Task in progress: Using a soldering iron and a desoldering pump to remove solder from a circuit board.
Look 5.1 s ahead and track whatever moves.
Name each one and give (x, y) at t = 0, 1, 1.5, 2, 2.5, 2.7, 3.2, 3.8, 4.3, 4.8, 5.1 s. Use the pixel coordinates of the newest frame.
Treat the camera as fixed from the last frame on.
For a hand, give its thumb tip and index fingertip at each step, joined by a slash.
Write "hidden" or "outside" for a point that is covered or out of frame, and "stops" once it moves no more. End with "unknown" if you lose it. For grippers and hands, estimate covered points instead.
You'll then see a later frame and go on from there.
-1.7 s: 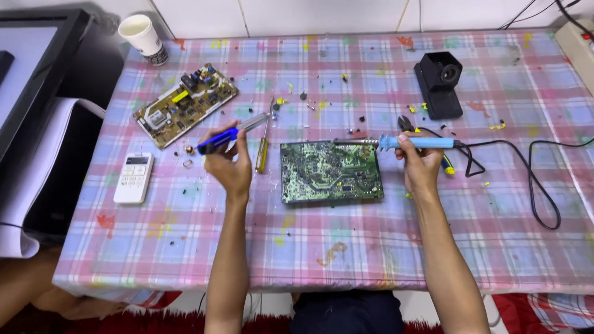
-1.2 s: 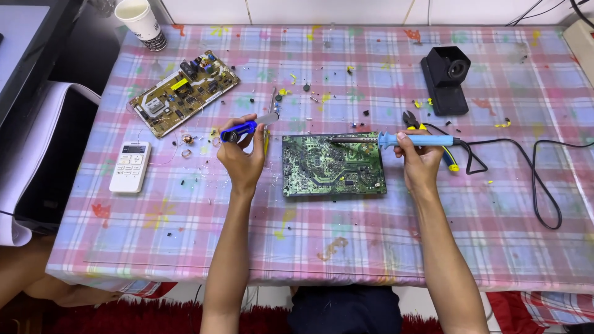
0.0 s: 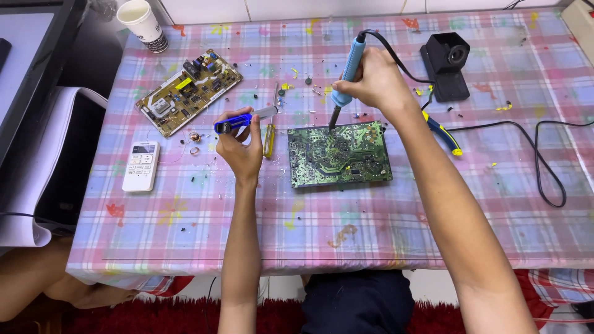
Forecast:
light blue soldering iron: (347, 82) (342, 87) (342, 87) (343, 87) (343, 86) (341, 86) (339, 88) (340, 88) (341, 88) (342, 88) (364, 86)
blue and gray desoldering pump: (246, 120) (241, 121) (245, 122) (246, 122) (246, 122) (245, 123) (232, 129) (234, 126) (245, 141) (239, 131) (274, 127)
left hand: (256, 116)/(241, 112) (250, 116)/(231, 110) (254, 116)/(238, 112) (255, 117)/(238, 112) (256, 116)/(238, 112) (256, 116)/(238, 112) (237, 117)/(220, 109) (236, 118)/(235, 110) (231, 127)/(250, 145) (239, 126)/(229, 130) (290, 129)/(276, 118)
right hand: (335, 87)/(360, 86) (334, 98)/(337, 91) (336, 99)/(335, 94) (335, 99)/(336, 93) (332, 97)/(339, 93) (331, 96)/(337, 93) (333, 99)/(334, 94) (332, 100)/(334, 94) (333, 98)/(334, 94) (332, 98)/(337, 92) (355, 91)/(356, 89)

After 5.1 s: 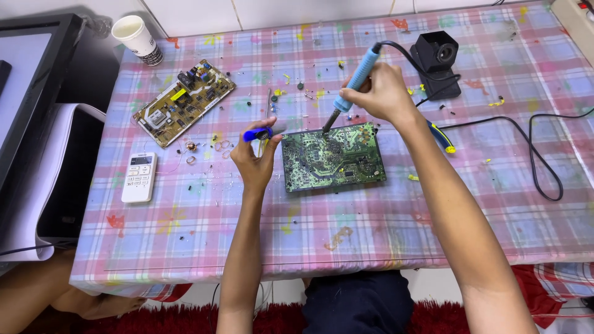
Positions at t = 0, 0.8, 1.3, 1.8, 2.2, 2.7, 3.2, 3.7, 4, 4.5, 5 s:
light blue soldering iron: (352, 88) (385, 112) (420, 102) (407, 119) (404, 122) (397, 127) (395, 128) (390, 129) stops
blue and gray desoldering pump: (264, 133) (283, 133) (328, 107) (261, 125) (271, 127) (267, 127) stops
left hand: (279, 134)/(265, 123) (292, 134)/(278, 128) (340, 115)/(334, 106) (273, 121)/(262, 116) (283, 124)/(273, 120) (280, 123)/(269, 118) stops
right hand: (343, 93)/(344, 91) (382, 107)/(383, 105) (424, 94)/(425, 94) (412, 111)/(411, 110) (408, 113)/(408, 114) (399, 118)/(399, 117) (397, 120)/(398, 121) (392, 121)/(392, 120) (390, 122)/(391, 121) (391, 121)/(391, 121) (392, 117)/(393, 119)

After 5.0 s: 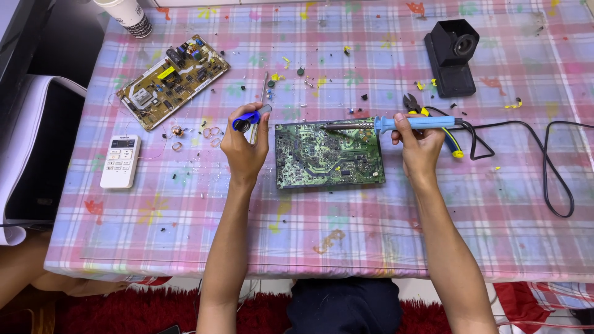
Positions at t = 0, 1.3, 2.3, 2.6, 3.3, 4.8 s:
light blue soldering iron: (394, 123) (388, 113) (354, 94) (336, 92) (342, 82) (332, 81)
blue and gray desoldering pump: (252, 117) (233, 118) (235, 115) (237, 114) (226, 121) (248, 117)
left hand: (265, 113)/(255, 108) (247, 112)/(233, 107) (247, 111)/(232, 106) (242, 110)/(229, 104) (224, 109)/(225, 95) (264, 119)/(247, 106)
right hand: (397, 114)/(398, 116) (389, 104)/(390, 105) (343, 97)/(346, 91) (327, 103)/(326, 93) (332, 95)/(336, 84) (320, 92)/(330, 83)

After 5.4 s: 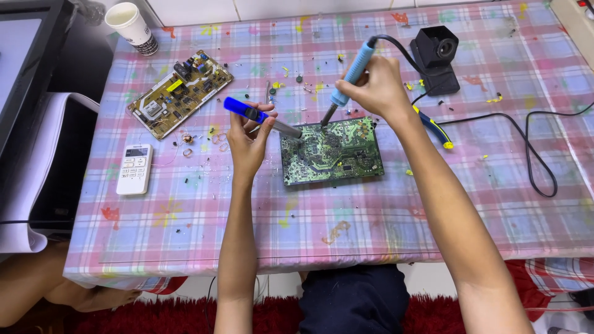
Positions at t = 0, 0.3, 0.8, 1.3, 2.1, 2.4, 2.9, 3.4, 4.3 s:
light blue soldering iron: (349, 81) (371, 96) (384, 116) (417, 114) (395, 121) (390, 124) (387, 124) (336, 92) (335, 91)
blue and gray desoldering pump: (264, 118) (274, 119) (280, 120) (300, 117) (268, 124) (268, 124) (265, 123) (260, 122) (234, 121)
left hand: (272, 117)/(256, 107) (284, 120)/(270, 111) (288, 123)/(275, 115) (314, 119)/(302, 111) (279, 119)/(266, 117) (278, 119)/(266, 116) (276, 118)/(263, 116) (270, 117)/(257, 115) (242, 112)/(217, 106)
right hand: (339, 83)/(346, 88) (369, 94)/(374, 92) (383, 108)/(385, 112) (420, 106)/(423, 109) (396, 111)/(399, 117) (390, 113)/(393, 118) (386, 115)/(389, 119) (330, 96)/(331, 94) (329, 96)/(332, 93)

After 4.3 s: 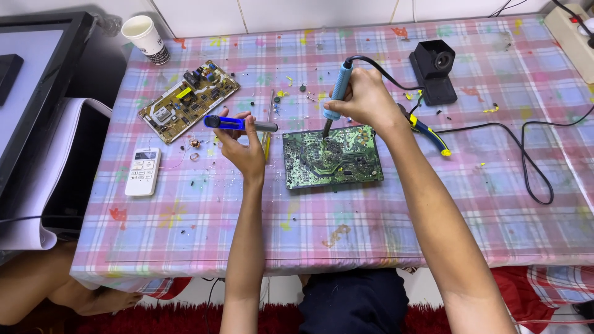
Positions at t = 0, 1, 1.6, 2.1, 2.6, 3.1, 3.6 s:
light blue soldering iron: (337, 97) (332, 97) (334, 95) (336, 96) (383, 116) (397, 123) (389, 127)
left hand: (248, 117)/(225, 110) (255, 116)/(235, 111) (258, 117)/(240, 112) (260, 117)/(242, 112) stops
right hand: (331, 102)/(334, 100) (324, 102)/(329, 96) (328, 102)/(329, 96) (328, 103)/(330, 96) (378, 113)/(381, 111) (401, 114)/(401, 118) (391, 119)/(392, 119)

